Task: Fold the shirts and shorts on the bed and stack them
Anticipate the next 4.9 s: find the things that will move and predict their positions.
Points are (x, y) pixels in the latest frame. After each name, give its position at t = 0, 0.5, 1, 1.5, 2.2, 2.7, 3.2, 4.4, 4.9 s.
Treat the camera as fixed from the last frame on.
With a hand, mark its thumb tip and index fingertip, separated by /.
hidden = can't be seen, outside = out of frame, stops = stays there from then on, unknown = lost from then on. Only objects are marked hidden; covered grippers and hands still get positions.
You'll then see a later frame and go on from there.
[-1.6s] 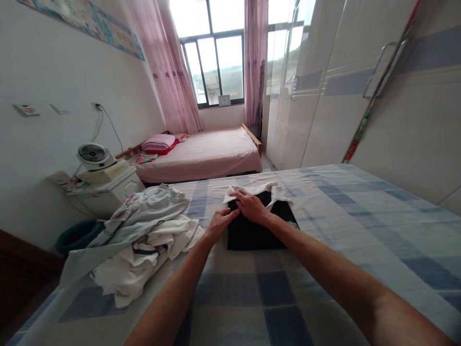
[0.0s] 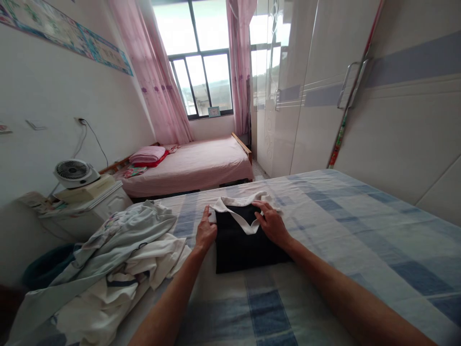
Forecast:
black polo shirt with white collar: (249, 237) (249, 238) (249, 239) (247, 239) (243, 229) (314, 163) (324, 212) stops
left hand: (215, 225)/(209, 206) (233, 219)/(228, 209) (235, 224)/(233, 209) (240, 263)/(254, 246) (222, 239)/(227, 227) (221, 236)/(221, 229) (221, 237)/(221, 228) (140, 235)/(140, 235) (139, 235)/(141, 235)
right hand: (256, 213)/(250, 205) (253, 211)/(253, 201) (257, 218)/(254, 205) (272, 258)/(270, 260) (249, 229)/(253, 226) (317, 157)/(322, 152) unknown

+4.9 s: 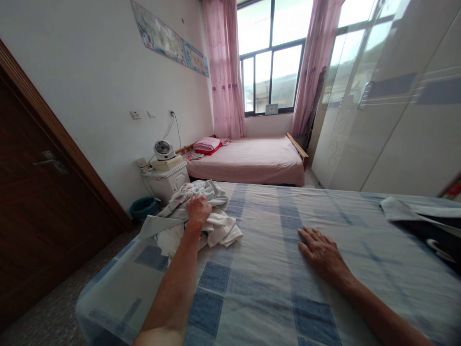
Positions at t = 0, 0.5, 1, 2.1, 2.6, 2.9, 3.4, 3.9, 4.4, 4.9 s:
pale grey-green shirt with black lettering: (192, 202) (236, 236) (274, 273) (268, 270) (310, 329) hidden (264, 238) (264, 241) (253, 242) (287, 221)
left hand: (206, 203)/(207, 204) (268, 213)/(269, 213) (262, 244)/(253, 229) (276, 256)/(275, 262) (338, 255)/(326, 260) (389, 276)/(375, 284) (222, 235)/(223, 218) (231, 233)/(221, 227) (201, 201)/(205, 205) (220, 192)/(222, 190)
right hand: (301, 243)/(298, 231) (304, 244)/(299, 232) (312, 242)/(309, 245) (313, 263)/(297, 256) unknown

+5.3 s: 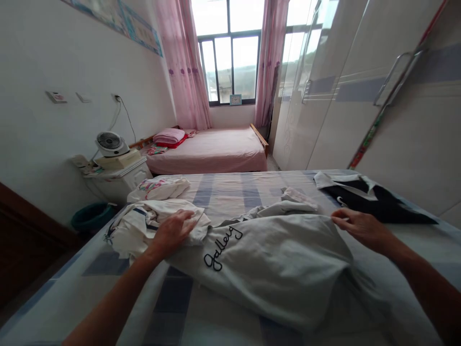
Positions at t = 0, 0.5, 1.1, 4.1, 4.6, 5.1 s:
pale grey-green shirt with black lettering: (270, 261) (275, 264) (254, 242) (255, 167) (261, 208) (269, 200)
left hand: (197, 222)/(198, 217) (225, 228)/(225, 226) (188, 198)/(195, 205) (186, 119)/(190, 120) (197, 205)/(192, 205) (223, 195)/(223, 197)
right hand: (330, 217)/(330, 220) (309, 208)/(307, 209) (251, 157)/(250, 148) unknown

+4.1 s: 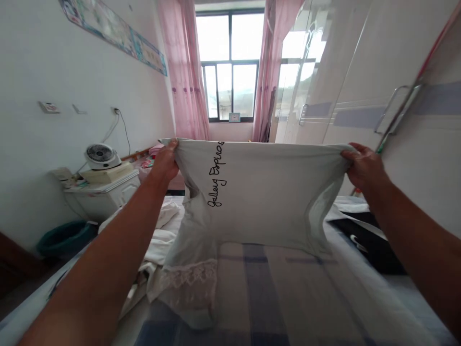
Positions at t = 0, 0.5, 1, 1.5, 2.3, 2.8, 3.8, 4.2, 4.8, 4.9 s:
pale grey-green shirt with black lettering: (256, 197) (262, 248) (274, 248) (273, 241) (278, 238) (268, 244) (255, 247) stops
white garment with dark stripes: (155, 250) (155, 250) (155, 250) (155, 250) (155, 250) (155, 250) (111, 282) (108, 280) (92, 290) (81, 302)
left hand: (178, 142)/(183, 142) (182, 248)/(176, 246) (215, 242)/(216, 241) (186, 262)/(179, 243) (186, 195)/(187, 191) (198, 244)/(196, 238) (130, 253)/(127, 245) (134, 268)/(131, 252) (104, 281)/(122, 268) (135, 278)/(147, 264)

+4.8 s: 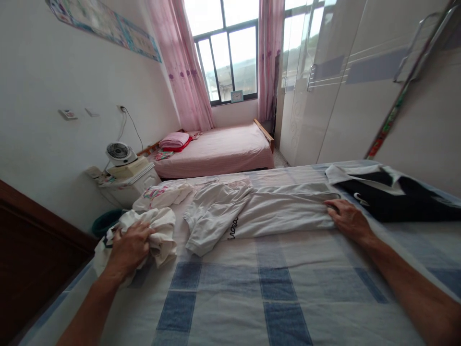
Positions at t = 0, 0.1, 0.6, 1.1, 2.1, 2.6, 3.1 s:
pale grey-green shirt with black lettering: (259, 210) (259, 210) (262, 210) (261, 212) (262, 220) (265, 226) (267, 226)
left hand: (143, 237)/(154, 230) (165, 234)/(171, 225) (197, 216)/(190, 215) (202, 219)/(201, 221) (205, 230)/(204, 235) (202, 234)/(202, 237) (198, 208)/(197, 206)
right hand: (329, 208)/(325, 203) (335, 204)/(333, 199) (343, 202)/(343, 199) (338, 205)/(340, 201) (339, 207)/(335, 204) (345, 211)/(343, 211) (342, 196)/(342, 196)

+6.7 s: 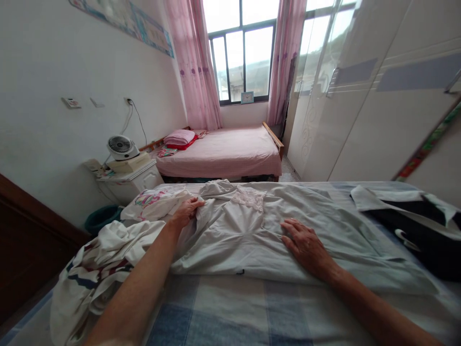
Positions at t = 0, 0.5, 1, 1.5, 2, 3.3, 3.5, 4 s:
left hand: (205, 202)/(202, 205) (195, 201)/(191, 198) (238, 222)/(241, 211) (246, 236)/(247, 222) (246, 236)/(248, 222) (214, 229)/(212, 224) (209, 239)/(203, 239) (205, 246)/(201, 251)
right hand: (284, 237)/(279, 227) (284, 236)/(280, 227) (282, 238)/(276, 224) (327, 191)/(324, 189) (320, 187)/(320, 188) (360, 246)/(351, 239) (378, 261)/(376, 260) (377, 248)/(369, 235)

